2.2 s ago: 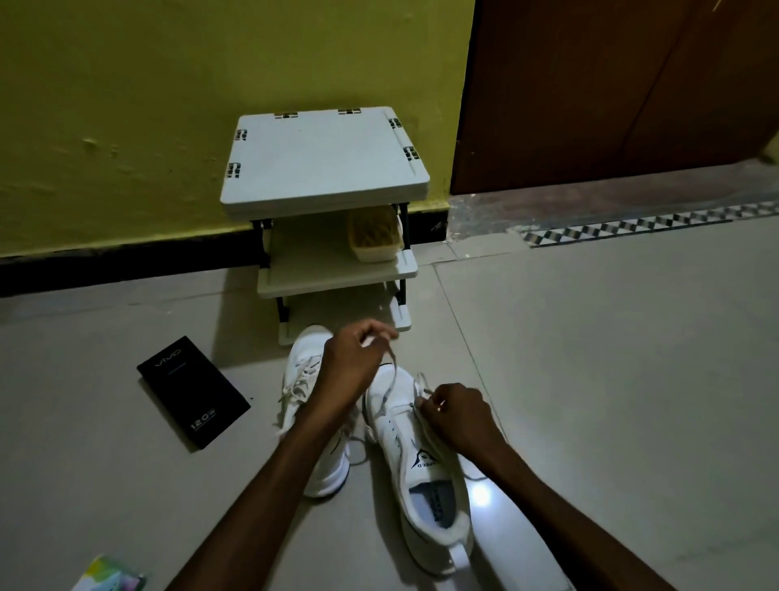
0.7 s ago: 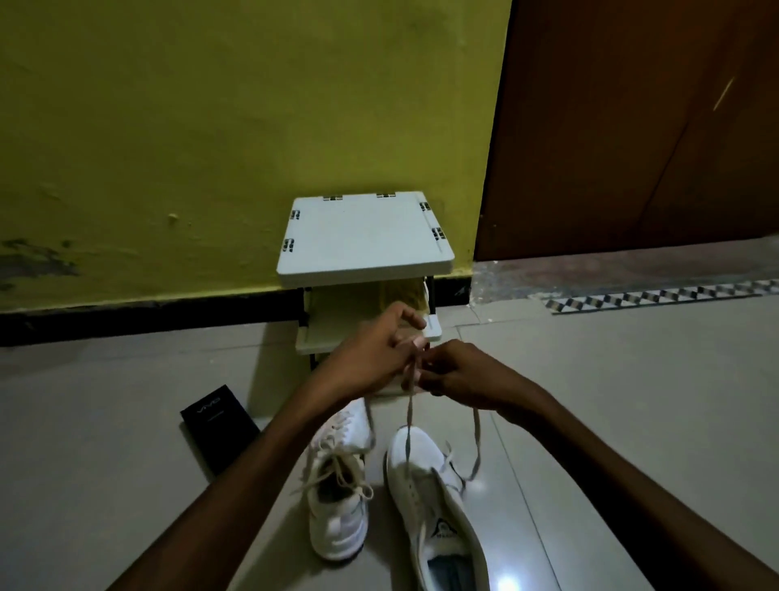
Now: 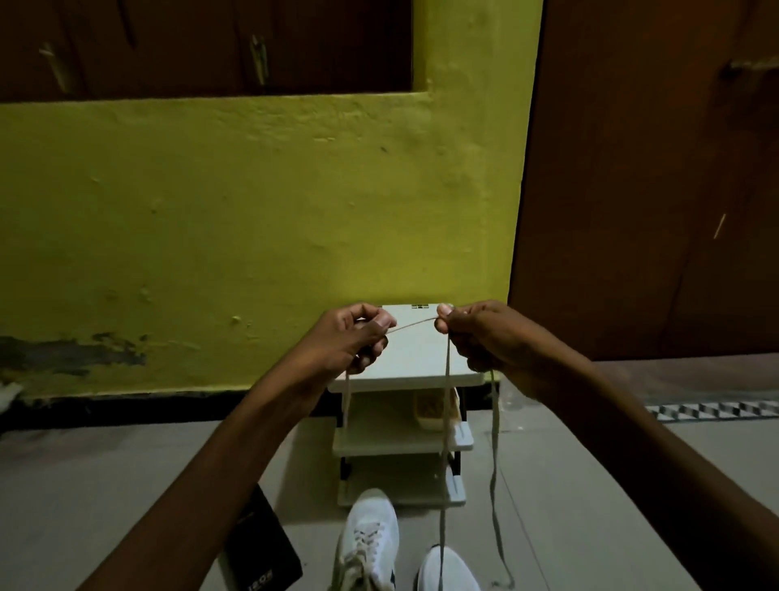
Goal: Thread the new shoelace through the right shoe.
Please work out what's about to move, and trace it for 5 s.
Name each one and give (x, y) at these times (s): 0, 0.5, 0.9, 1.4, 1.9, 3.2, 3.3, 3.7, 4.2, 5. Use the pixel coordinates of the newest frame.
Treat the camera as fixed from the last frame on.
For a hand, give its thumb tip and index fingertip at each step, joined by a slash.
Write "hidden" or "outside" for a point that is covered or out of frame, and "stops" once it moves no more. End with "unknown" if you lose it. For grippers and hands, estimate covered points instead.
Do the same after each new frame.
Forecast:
white sneaker: (447, 573) (447, 573) (447, 573) (447, 573) (447, 573) (447, 573) (447, 573) (447, 573) (447, 573) outside
white shoelace: (447, 408) (436, 330) (434, 316) (396, 324) (468, 345) (419, 312) (418, 312) (420, 362) (464, 548) (456, 543)
left hand: (391, 316)/(395, 328) (389, 224)/(390, 219) (387, 180)/(374, 181) (405, 194)/(413, 203) (447, 280)/(452, 293) (426, 169)/(437, 175) (421, 150)/(431, 152) (424, 222)/(422, 211) (450, 568)/(446, 559) outside/(448, 574)
right hand: (437, 308)/(442, 336) (423, 223)/(425, 247) (425, 237)/(425, 260) (462, 237)/(439, 251) (467, 257)/(436, 252) (471, 228)/(462, 233) (471, 228)/(463, 233) (475, 269)/(474, 278) (497, 580)/outside (485, 582)/(496, 576)

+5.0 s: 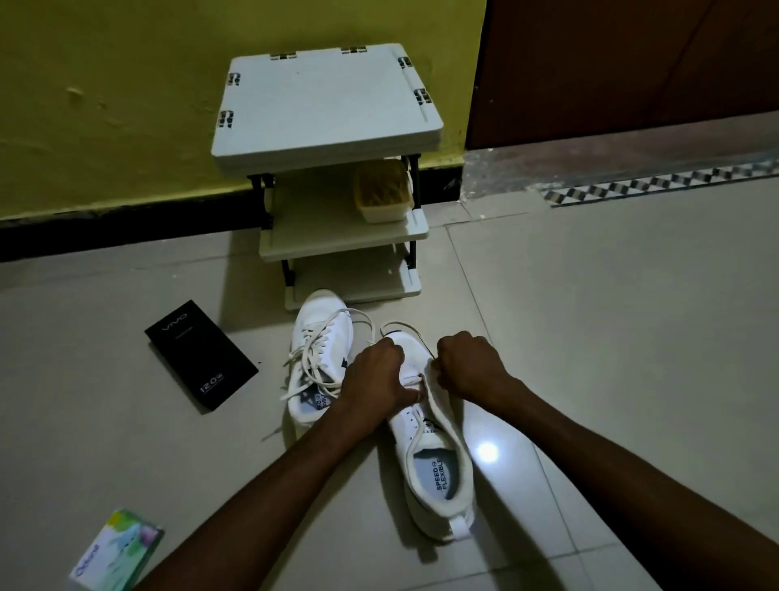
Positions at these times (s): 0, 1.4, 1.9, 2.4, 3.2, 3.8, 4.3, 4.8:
white shoelace: (408, 331) outside outside (443, 313) (420, 371) (423, 377) (450, 362) (342, 82)
left hand: (421, 387)/(401, 357) outside unknown
right hand: (437, 359)/(448, 353) outside unknown

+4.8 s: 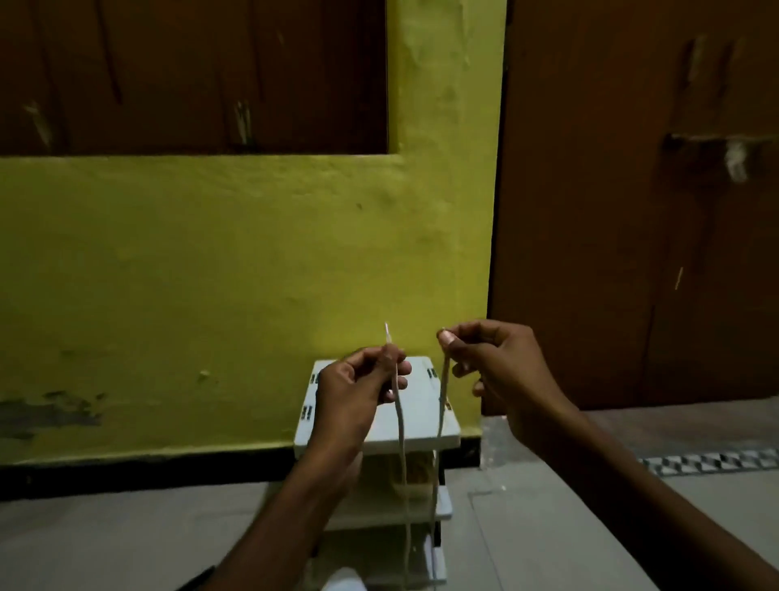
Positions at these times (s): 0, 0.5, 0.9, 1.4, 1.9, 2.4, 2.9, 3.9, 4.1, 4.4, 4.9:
white shoelace: (403, 451) (412, 358) (404, 458) outside outside outside outside (407, 342) (408, 346) (405, 393) outside
left hand: (396, 349)/(405, 353) (406, 227)/(413, 224) (395, 323)/(399, 312) outside outside outside outside (412, 214)/(410, 216) (407, 208)/(407, 210) (402, 262)/(406, 263) outside
right hand: (443, 337)/(442, 339) (444, 219)/(441, 224) (456, 318)/(448, 328) outside outside outside outside (437, 200)/(433, 203) (437, 200)/(431, 198) (440, 252)/(436, 253) outside

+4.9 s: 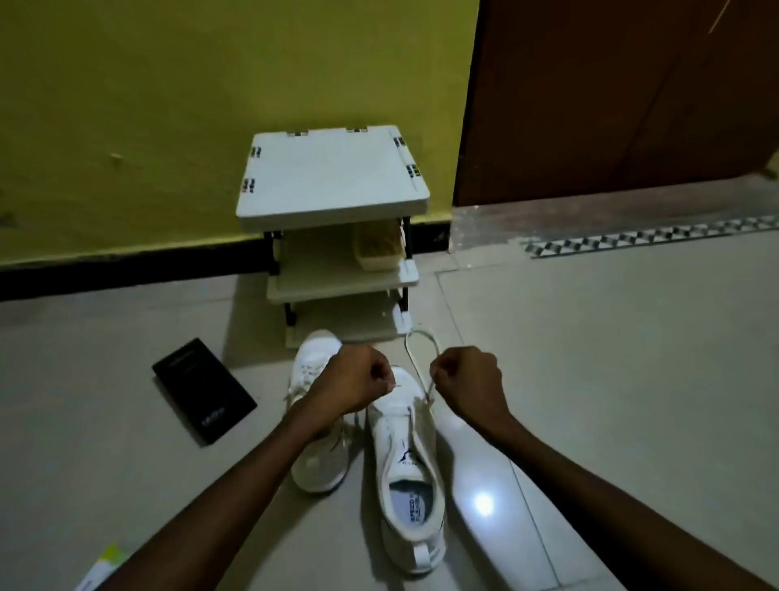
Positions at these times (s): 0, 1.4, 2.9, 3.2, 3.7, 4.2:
white shoelace: (420, 372) (419, 384) (416, 376) (417, 387) (430, 340) (427, 322)
left hand: (390, 385)/(393, 387) (410, 421)/(409, 412) (400, 394)/(411, 350) (396, 433)/(410, 366) (397, 440)/(409, 374) (394, 437)/(403, 395)
right hand: (436, 370)/(433, 374) (423, 414)/(420, 429) (419, 417)/(433, 428) (425, 417)/(425, 430) (443, 286)/(446, 282) (444, 232)/(451, 232)

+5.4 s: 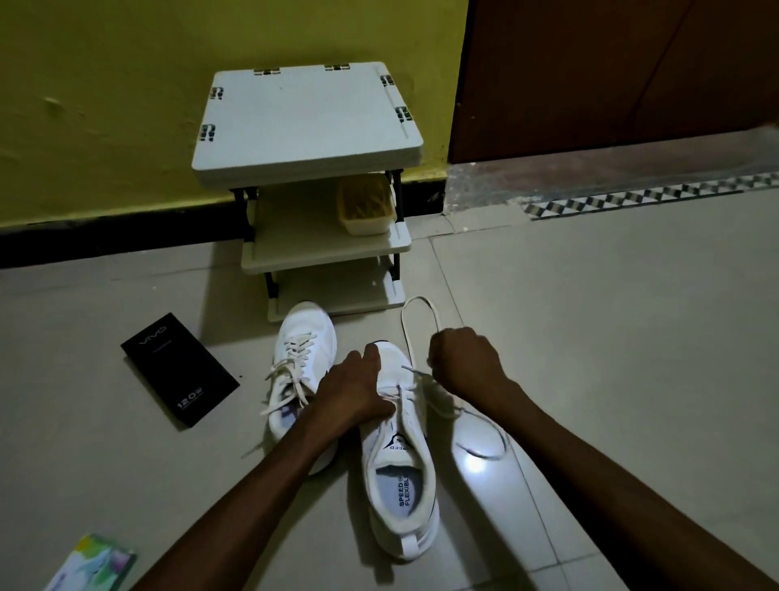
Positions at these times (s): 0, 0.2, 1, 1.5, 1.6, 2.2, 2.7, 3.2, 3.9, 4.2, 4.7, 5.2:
white shoelace: (438, 396) (436, 398) (425, 394) (409, 355) (406, 357) (436, 379) (419, 359) (421, 364) (368, 378) (356, 325) (389, 393) (368, 371)
left hand: (392, 406)/(378, 362) (386, 403)/(368, 356) (377, 403)/(360, 370) (363, 409)/(351, 380) (362, 407)/(349, 380) (365, 399)/(350, 378) (359, 402)/(362, 385) (361, 403)/(364, 385) (347, 344)/(341, 323) (334, 266)/(316, 249) (366, 395)/(363, 384) (344, 346)/(356, 328)
right hand: (434, 359)/(438, 356) (411, 360)/(410, 358) (407, 336)/(414, 342) (399, 404)/(395, 396) (396, 403)/(392, 393) (377, 402)/(383, 395) (388, 399)/(382, 392) (377, 406)/(382, 377) (382, 421)/(390, 419) (383, 421)/(394, 421) (386, 423)/(395, 423) (382, 426)/(399, 426)

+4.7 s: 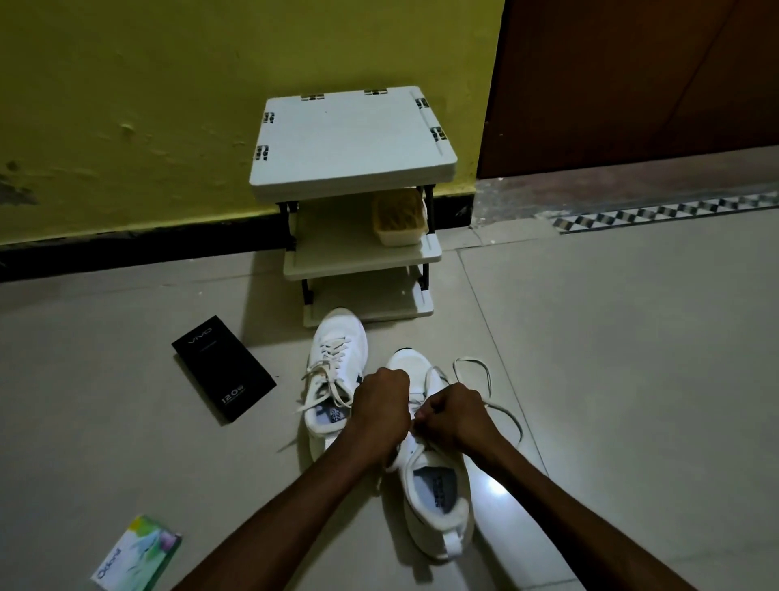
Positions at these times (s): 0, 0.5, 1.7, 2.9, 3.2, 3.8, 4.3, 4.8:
white shoelace: (420, 396) (404, 371) (434, 396) (440, 398) (441, 402) (442, 403) (439, 391) (445, 378)
left hand: (397, 397)/(395, 387) (381, 347)/(393, 330) (422, 377)/(426, 372) (419, 405)/(419, 383) (422, 405)/(415, 384) (428, 407)/(415, 391) (432, 408)/(416, 384) (438, 406)/(413, 357)
right hand: (416, 424)/(425, 426) (413, 427)/(428, 428) (450, 426)/(444, 419) (449, 430)/(442, 419) (450, 427)/(442, 414) (444, 422)/(438, 412) (449, 404)/(442, 413) (455, 351)/(451, 353)

